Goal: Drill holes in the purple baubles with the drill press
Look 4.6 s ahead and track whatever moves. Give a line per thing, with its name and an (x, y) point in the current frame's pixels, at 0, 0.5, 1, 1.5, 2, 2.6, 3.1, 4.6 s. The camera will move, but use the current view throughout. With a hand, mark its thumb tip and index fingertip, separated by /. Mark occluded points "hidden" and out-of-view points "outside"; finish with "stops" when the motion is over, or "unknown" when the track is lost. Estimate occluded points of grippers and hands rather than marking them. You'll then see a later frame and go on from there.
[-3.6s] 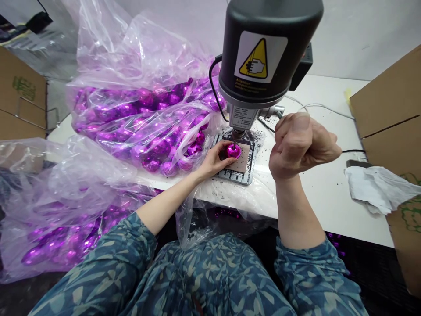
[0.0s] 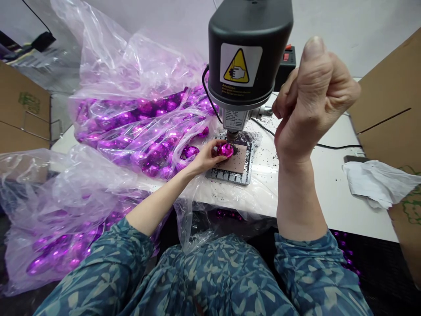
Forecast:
shiny purple bauble: (189, 153) (189, 153) (189, 153) (189, 153) (189, 153) (189, 153) hidden (226, 149)
metal drill press lever: (272, 111) (270, 110) (267, 115) (266, 120) (267, 110) (267, 110) (269, 110) (272, 108)
left hand: (227, 158)/(227, 143) (234, 162)/(231, 145) (234, 162)/(231, 146) (234, 162)/(231, 146) (234, 161)/(228, 146) (218, 197)/(223, 191) (195, 152)/(201, 146) (228, 154)/(224, 143)
right hand: (321, 40)/(295, 106) (308, 53)/(290, 115) (281, 111)/(279, 147) (272, 133)/(277, 157) (292, 78)/(280, 129) (309, 44)/(285, 107) (316, 45)/(282, 110) (314, 18)/(293, 94)

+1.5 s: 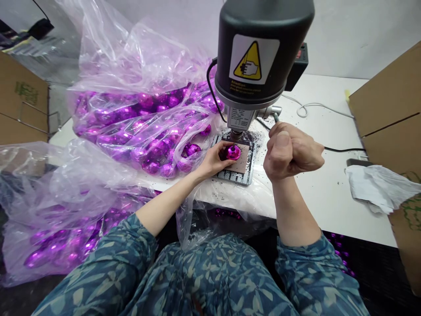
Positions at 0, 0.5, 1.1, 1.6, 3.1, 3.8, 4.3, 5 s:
shiny purple bauble: (191, 151) (191, 151) (191, 151) hidden (230, 149) (233, 154) (233, 152) (233, 151)
metal drill press lever: (275, 120) (279, 110) (279, 110) (281, 110) (283, 108) (287, 102) (283, 106) (277, 115)
left hand: (236, 162)/(234, 145) (235, 161)/(230, 145) (219, 197)/(224, 191) (196, 150)/(203, 144) (230, 153)/(226, 141) (235, 162)/(230, 147) stops
right hand: (281, 135)/(284, 160) (312, 76)/(289, 130) (338, 37)/(297, 108) (343, 38)/(294, 110) (339, 9)/(308, 94) unknown

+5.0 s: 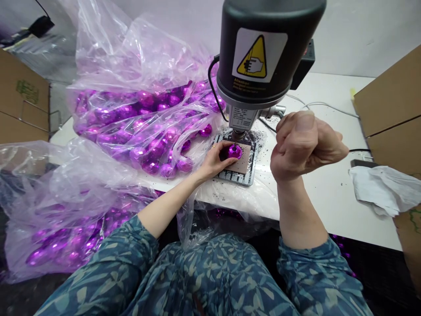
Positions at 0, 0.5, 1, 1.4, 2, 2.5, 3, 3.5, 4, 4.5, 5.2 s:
shiny purple bauble: (235, 152) (235, 153) (232, 156) (219, 226) hidden hidden hidden hidden hidden hidden hidden
shiny purple bauble: (206, 131) (206, 131) (206, 131) (206, 131) (212, 133) (226, 150) (236, 153) (235, 153) (235, 153) (234, 153) hidden
metal drill press lever: (281, 116) (281, 118) (285, 112) (284, 109) (288, 110) (289, 112) (289, 111) (285, 113) (281, 118) (284, 111) (285, 109)
left hand: (237, 159)/(232, 145) (237, 159)/(233, 145) (235, 161)/(229, 150) (225, 229)/(229, 215) (215, 138)/(215, 127) (228, 150)/(227, 140) (236, 160)/(234, 144) (236, 160)/(235, 145) (237, 161)/(234, 145) (236, 161)/(232, 145) (196, 145)/(206, 141)
right hand: (296, 116)/(290, 154) (284, 137)/(288, 163) (336, 43)/(303, 120) (349, 28)/(305, 116) (354, 40)/(308, 118) unknown

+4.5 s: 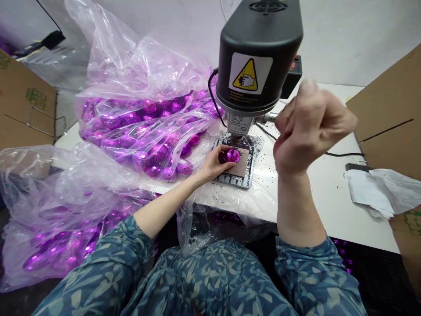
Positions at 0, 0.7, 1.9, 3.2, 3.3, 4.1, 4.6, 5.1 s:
shiny purple bauble: (194, 140) (196, 137) (231, 155) (234, 156) (234, 156) (232, 157) (230, 210) hidden
metal drill press lever: (275, 118) (275, 117) (279, 119) (276, 120) (275, 122) (273, 129) (278, 115) (277, 114)
left hand: (235, 164)/(231, 150) (197, 149)/(206, 145) (233, 154)/(232, 148) (236, 165)/(235, 149) (236, 165)/(235, 149) (237, 165)/(235, 149) (231, 216)/(234, 199) (191, 155)/(199, 149)
right hand: (301, 89)/(286, 138) (327, 57)/(290, 119) (320, 66)/(295, 125) (297, 112)/(285, 150) (295, 118)/(284, 153) (269, 148)/(274, 169) (321, 46)/(299, 107) (333, 43)/(297, 105)

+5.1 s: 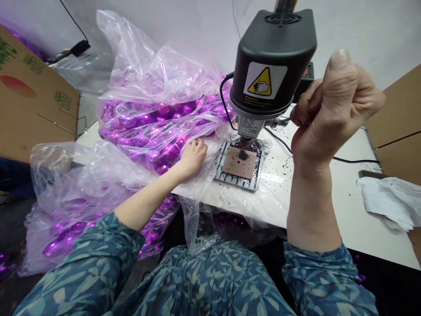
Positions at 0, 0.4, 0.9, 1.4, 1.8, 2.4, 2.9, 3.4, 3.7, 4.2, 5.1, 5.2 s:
shiny purple bauble: (195, 145) (198, 146) (230, 154) (241, 156) (244, 159) (243, 158) (243, 158) hidden hidden hidden hidden hidden
shiny purple bauble: hidden hidden (194, 155) (194, 155) (194, 155) (194, 155) (194, 155) (194, 155) (206, 153) (227, 152) (224, 151) (223, 149)
metal drill press lever: (289, 118) (292, 121) (292, 120) (293, 122) (292, 122) (285, 128) (289, 122) (287, 121) (288, 122) (293, 122) stops
left hand: (199, 156)/(207, 151) (199, 154)/(204, 150) (231, 151)/(233, 144) (240, 164)/(239, 149) (242, 168)/(241, 151) (243, 168)/(241, 151) (243, 169)/(237, 154) (225, 211)/(231, 205) (190, 155)/(193, 151) (224, 150)/(227, 142) (225, 153)/(227, 149) (226, 154)/(225, 143)
right hand: (347, 55)/(309, 110) (339, 62)/(309, 116) (342, 61)/(314, 116) (361, 66)/(317, 117) (331, 78)/(308, 128) (293, 137)/(290, 164) (316, 82)/(299, 133) (340, 59)/(304, 117) (342, 60)/(303, 118) (338, 71)/(308, 126) (348, 76)/(309, 128) (339, 77)/(308, 130)

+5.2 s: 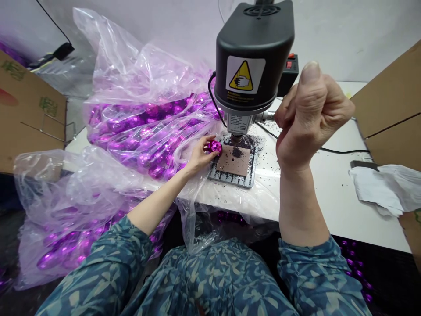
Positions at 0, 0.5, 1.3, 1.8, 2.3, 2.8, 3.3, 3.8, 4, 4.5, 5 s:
shiny purple bauble: (214, 147) (215, 156) (233, 153) (236, 156) (236, 156) (235, 156) (224, 160) (213, 226) (199, 220) stops
shiny purple bauble: (186, 168) (186, 168) (186, 168) (186, 168) (186, 168) (186, 168) (186, 168) (186, 168) (189, 162) (193, 151) (198, 141)
metal drill press lever: (273, 116) (274, 116) (276, 117) (275, 116) (273, 120) (272, 126) (275, 113) (273, 110) stops
left hand: (219, 152)/(218, 141) (219, 157)/(220, 149) (234, 158)/(231, 146) (235, 165)/(233, 149) (236, 165)/(234, 149) (236, 165)/(232, 149) (229, 167)/(224, 155) (220, 233)/(228, 219) (197, 166)/(204, 159) (186, 160)/(194, 156) (199, 148)/(201, 141)
right hand: (312, 65)/(292, 122) (310, 65)/(290, 124) (315, 65)/(291, 124) (307, 78)/(288, 132) (281, 125)/(277, 156) (269, 142)/(271, 164) (314, 40)/(295, 105) (307, 16)/(303, 85) (310, 21)/(302, 86) (317, 24)/(301, 93) (320, 13)/(299, 90)

